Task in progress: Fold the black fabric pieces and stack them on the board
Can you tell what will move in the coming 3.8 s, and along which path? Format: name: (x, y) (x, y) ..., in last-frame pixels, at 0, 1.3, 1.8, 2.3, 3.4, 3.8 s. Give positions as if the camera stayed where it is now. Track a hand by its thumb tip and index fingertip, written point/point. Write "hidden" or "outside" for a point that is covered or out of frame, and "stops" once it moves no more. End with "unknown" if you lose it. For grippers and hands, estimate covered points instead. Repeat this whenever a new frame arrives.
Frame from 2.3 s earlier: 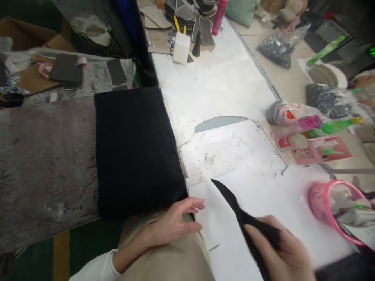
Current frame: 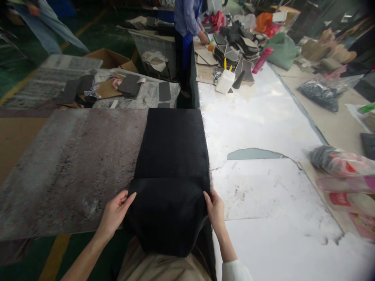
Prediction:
large black fabric sheet: (169, 212) (172, 178) (172, 177) (172, 177) (175, 177) (173, 172)
left hand: (137, 196)/(134, 199) (138, 188)/(134, 195) (139, 189)/(135, 193) (139, 189)/(135, 193) (142, 192)/(151, 181) (160, 205)/(152, 182)
right hand: (206, 191)/(206, 198) (204, 190)/(208, 197) (206, 190)/(206, 196) (206, 189)/(207, 196) (205, 188)/(206, 194) (220, 201)/(223, 198)

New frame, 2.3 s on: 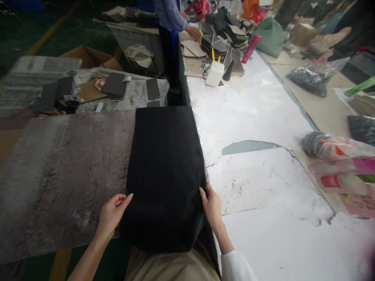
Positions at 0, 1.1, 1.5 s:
left hand: (133, 195)/(129, 200) (136, 198)/(145, 186) (157, 209)/(146, 186)
right hand: (202, 187)/(204, 194) (201, 187)/(203, 192) (216, 199)/(220, 194)

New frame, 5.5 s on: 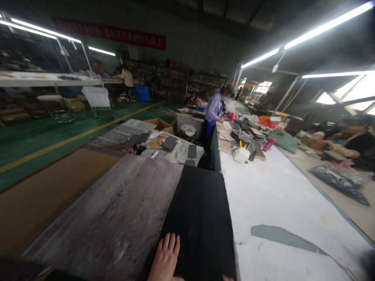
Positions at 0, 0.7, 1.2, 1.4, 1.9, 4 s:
left hand: (183, 269)/(179, 234) (179, 267)/(177, 234) (173, 254)/(179, 227) (175, 254)/(178, 227) (169, 250)/(173, 223) unknown
right hand: (212, 246)/(218, 238) (187, 258)/(189, 241) (186, 261)/(190, 241) (187, 261)/(192, 240) (194, 251)/(207, 234) unknown

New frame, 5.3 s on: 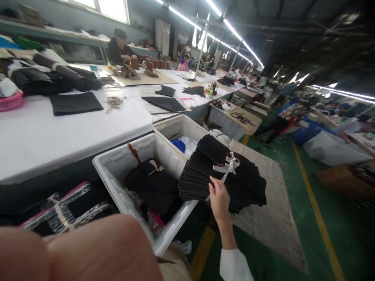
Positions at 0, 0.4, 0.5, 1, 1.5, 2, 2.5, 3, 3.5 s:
bunch of narrow black fabric panels: (231, 164) (231, 164) (231, 164) (231, 164) (233, 163) (235, 163) (232, 163) (218, 163) (201, 160)
right hand: (211, 184)/(208, 177) (215, 156)/(216, 150) (214, 154)/(216, 148) (213, 153)/(214, 149) (211, 155)/(214, 148) (223, 149)/(224, 146) (219, 153)/(219, 147) (211, 161)/(216, 151) (218, 163)/(220, 156)

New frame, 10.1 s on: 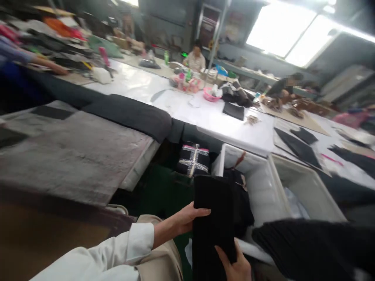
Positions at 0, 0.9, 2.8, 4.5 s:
bunch of narrow black fabric panels: (214, 226) (115, 156) (73, 140) (81, 137)
right hand: (217, 246)/(221, 237) (140, 146)/(142, 143) (68, 128)/(68, 136) (76, 123)/(68, 123)

